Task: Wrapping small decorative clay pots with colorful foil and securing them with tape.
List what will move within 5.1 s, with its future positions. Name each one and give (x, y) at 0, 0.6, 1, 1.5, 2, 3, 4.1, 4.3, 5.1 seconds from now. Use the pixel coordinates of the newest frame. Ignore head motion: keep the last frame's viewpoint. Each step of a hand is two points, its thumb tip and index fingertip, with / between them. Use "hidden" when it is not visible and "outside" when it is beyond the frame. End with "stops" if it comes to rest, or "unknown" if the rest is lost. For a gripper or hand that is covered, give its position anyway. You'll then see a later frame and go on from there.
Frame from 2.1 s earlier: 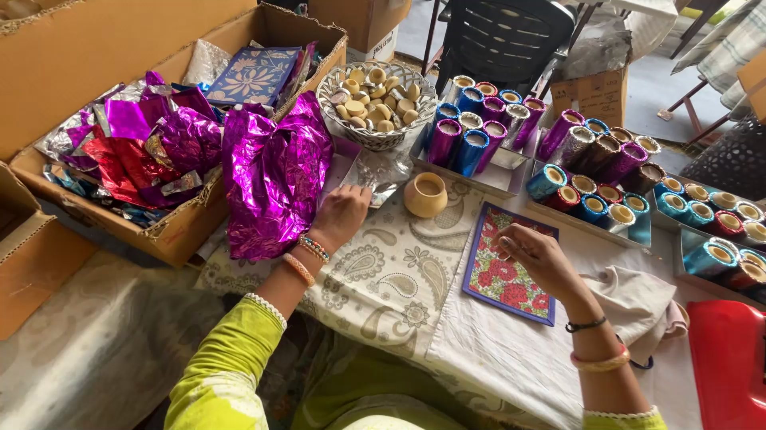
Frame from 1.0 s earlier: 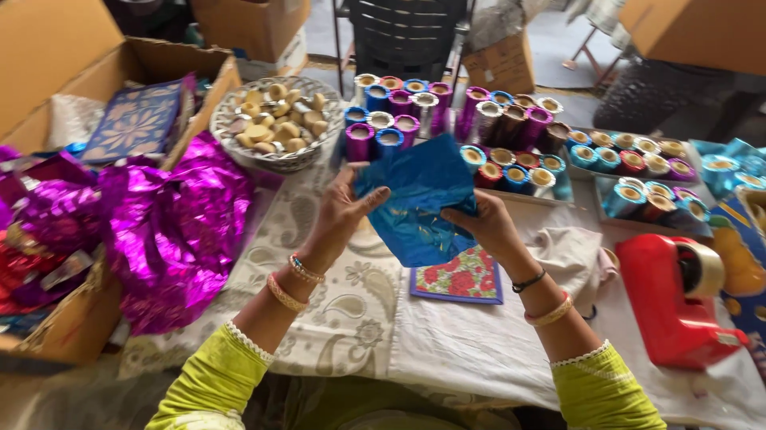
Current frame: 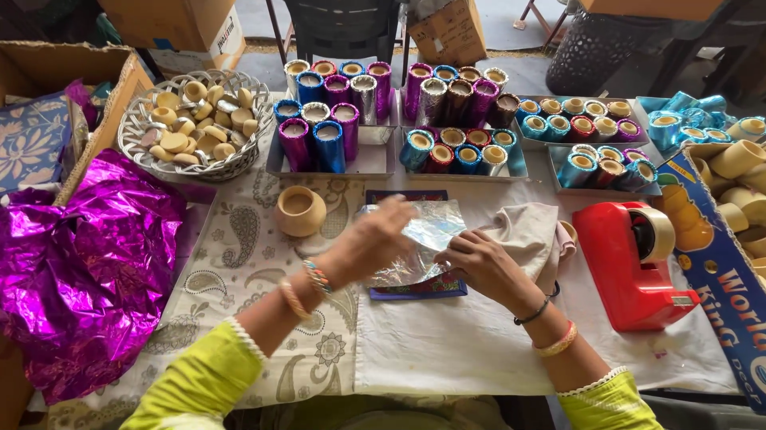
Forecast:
blue and silver foil sheet: (419, 242) (418, 248) (414, 252) (408, 254) (400, 252) (424, 246) (414, 280) stops
off-white wiping cloth: (527, 236) (527, 236) (527, 236) (527, 236) (527, 236) (527, 236) (527, 236) (527, 236) (476, 209)
cylindrical clay cup: hidden hidden hidden hidden hidden hidden (575, 230) (484, 222) (452, 210)
left hand: (412, 246)/(405, 236) (398, 261)/(387, 203) (384, 282)/(363, 232) (373, 217)/(373, 197) (361, 219)/(371, 208) (375, 269)/(380, 248) (497, 278)/(520, 214) (493, 250)/(500, 203) (461, 234)/(460, 198)
right hand: (445, 273)/(438, 261) (449, 275)/(454, 267) (449, 280)/(454, 267) (408, 268)/(402, 239) (402, 268)/(389, 231) (712, 232)/(710, 235) (608, 213)/(617, 182) (515, 187)/(492, 183) (483, 197)/(486, 187)

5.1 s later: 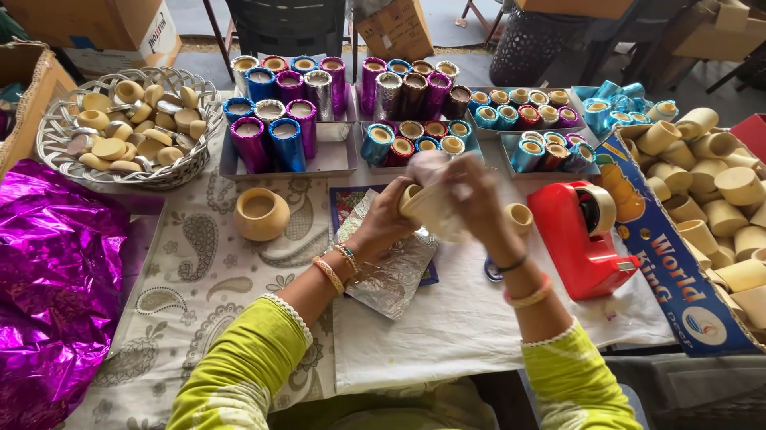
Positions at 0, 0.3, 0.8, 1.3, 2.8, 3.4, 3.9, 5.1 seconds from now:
off-white wiping cloth: (438, 197) (403, 187) (450, 191) (422, 200) (448, 239) (520, 194) (520, 179) (510, 230)
cylindrical clay cup: (414, 201) (401, 209) (409, 191) (416, 209) (443, 195) (454, 198) (496, 184) (491, 186)
left hand: (425, 224)/(421, 188) (420, 212)/(403, 168) (425, 213)/(415, 177) (423, 229)/(426, 187) (435, 215)/(438, 204) (446, 219)/(454, 182) (487, 203)/(496, 170) (277, 229)/(255, 196)
right hand: (444, 185)/(446, 175) (406, 209)/(407, 190) (432, 200)/(431, 192) (431, 202)/(437, 186) (462, 197)/(445, 188) (533, 149)/(524, 166) (529, 151)/(529, 163) (459, 188)/(475, 190)

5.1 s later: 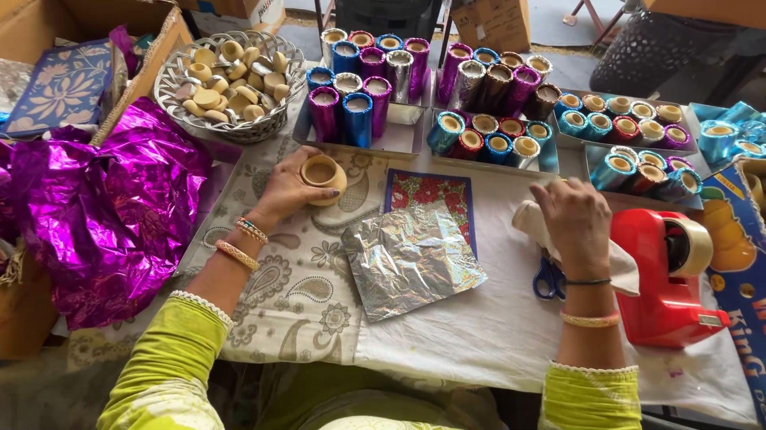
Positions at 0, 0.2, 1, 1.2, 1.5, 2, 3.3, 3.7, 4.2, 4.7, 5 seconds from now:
blue and silver foil sheet: (412, 259) (412, 259) (429, 274) (432, 269) (426, 268) (427, 266) (426, 257) stops
round clay pot: (322, 179) (335, 175) (419, 248) (422, 248) (427, 239) stops
left hand: (337, 194)/(323, 160) (353, 195)/(339, 154) (419, 274)/(431, 223) (420, 276)/(429, 224) (428, 268)/(432, 214) (432, 266)/(438, 204) (433, 258)/(435, 220) (435, 257)/(434, 217) (434, 257)/(440, 222) (433, 257)/(437, 231) (433, 258)/(436, 232)
right hand: (527, 190)/(545, 195) (487, 203)/(496, 196) (452, 208)/(450, 186) (447, 210)/(451, 184) (449, 209)/(453, 185) (439, 231)/(436, 208) (456, 217)/(459, 201) (446, 214)/(441, 202) (460, 207)/(454, 198) (492, 193)/(479, 192) (461, 219)/(452, 210)

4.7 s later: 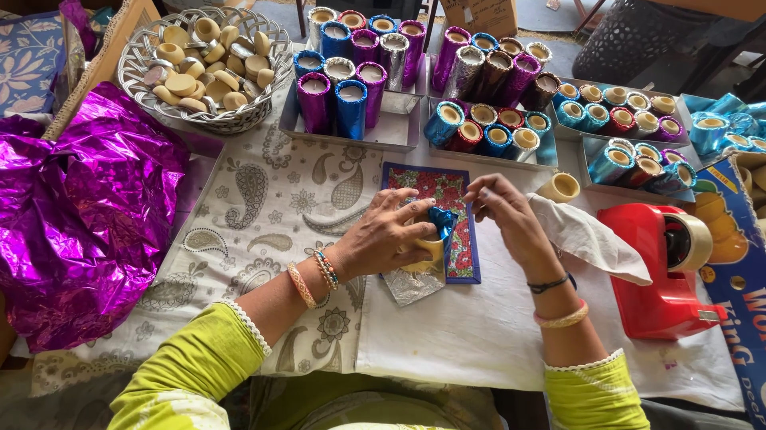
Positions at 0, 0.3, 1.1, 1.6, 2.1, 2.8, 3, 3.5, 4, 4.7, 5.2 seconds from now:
blue and silver foil sheet: (421, 257) (421, 257) (413, 263) (413, 261) (413, 261) (443, 254) (437, 249) (424, 244) stops
round clay pot: (425, 242) (425, 242) (418, 235) (419, 233) (420, 236) (428, 233) (422, 233) (366, 175) (289, 145) (262, 153) (253, 164)
off-white wiping cloth: (589, 239) (589, 239) (589, 239) (589, 239) (589, 239) (589, 239) (589, 239) (589, 239) (550, 233) (561, 257) (539, 279)
left hand: (429, 258)/(433, 230) (429, 259)/(432, 231) (407, 212)/(408, 185) (389, 204)/(384, 191) (414, 214)/(403, 191) (431, 254)/(430, 201) (432, 251)/(428, 206) (381, 192)/(366, 154) (307, 145)/(273, 125) (276, 164)/(242, 135) (405, 204)/(388, 196)
right hand: (487, 191)/(474, 188) (456, 217)/(446, 208) (439, 216)/(443, 205) (436, 216)/(434, 207) (436, 218)/(434, 209) (465, 196)/(457, 193) (459, 205)/(460, 190) (550, 166)/(552, 165) (564, 204)/(579, 200) (546, 240)/(565, 228) (557, 234)/(577, 214)

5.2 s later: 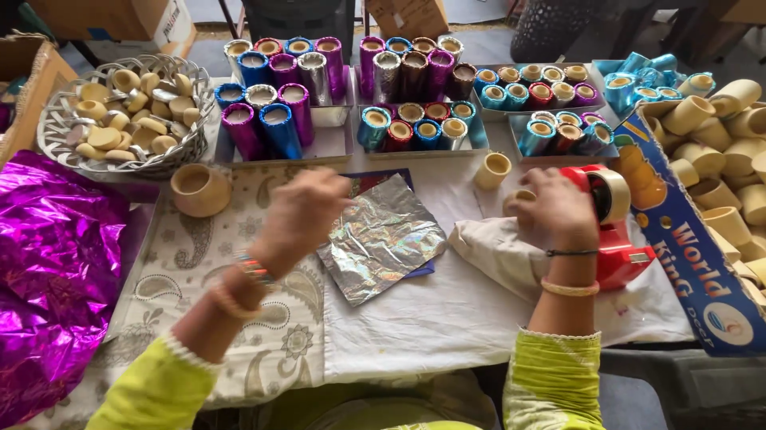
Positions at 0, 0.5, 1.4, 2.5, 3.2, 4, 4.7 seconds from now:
blue and silver foil sheet: (381, 238) (381, 238) (381, 238) (380, 240) (379, 236) (388, 239) (379, 216)
cylindrical clay cup: (492, 171) (492, 171) (492, 171) (492, 171) (486, 168) (382, 215) (374, 202)
small tapered clay cup: (522, 201) (460, 195) (190, 171) stops
left hand: (354, 202)/(336, 198) (456, 238)/(454, 203) (213, 177)/(169, 166) (388, 223)/(385, 198) (367, 210)/(375, 191) (381, 197)/(392, 185) (340, 187)/(350, 184)
right hand: (511, 205)/(525, 183) (453, 212)/(458, 167) (434, 187)/(428, 176) (478, 224)/(485, 209) (491, 187)/(501, 167) (389, 230)/(382, 194) (380, 224)/(384, 201)

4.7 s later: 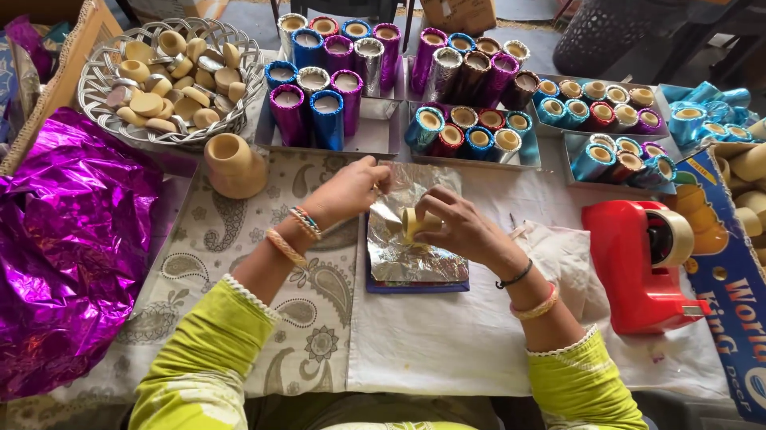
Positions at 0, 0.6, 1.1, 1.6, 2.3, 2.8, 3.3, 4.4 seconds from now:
blue and silver foil sheet: (416, 233) (418, 231) (414, 215) (415, 214) (421, 216) (425, 219) (425, 213) (420, 219)
left hand: (373, 191)/(384, 189) (374, 270)/(388, 263) (387, 225)/(379, 223) (381, 212)/(373, 215) (403, 245)/(418, 232) (415, 241)/(419, 223) stops
right hand: (414, 239)/(423, 217) (424, 235)/(422, 218) (419, 251)/(421, 215) (421, 224)/(427, 214) (425, 215)/(426, 210) (428, 209)/(425, 202) (462, 179)/(458, 177) (423, 247)/(424, 214)

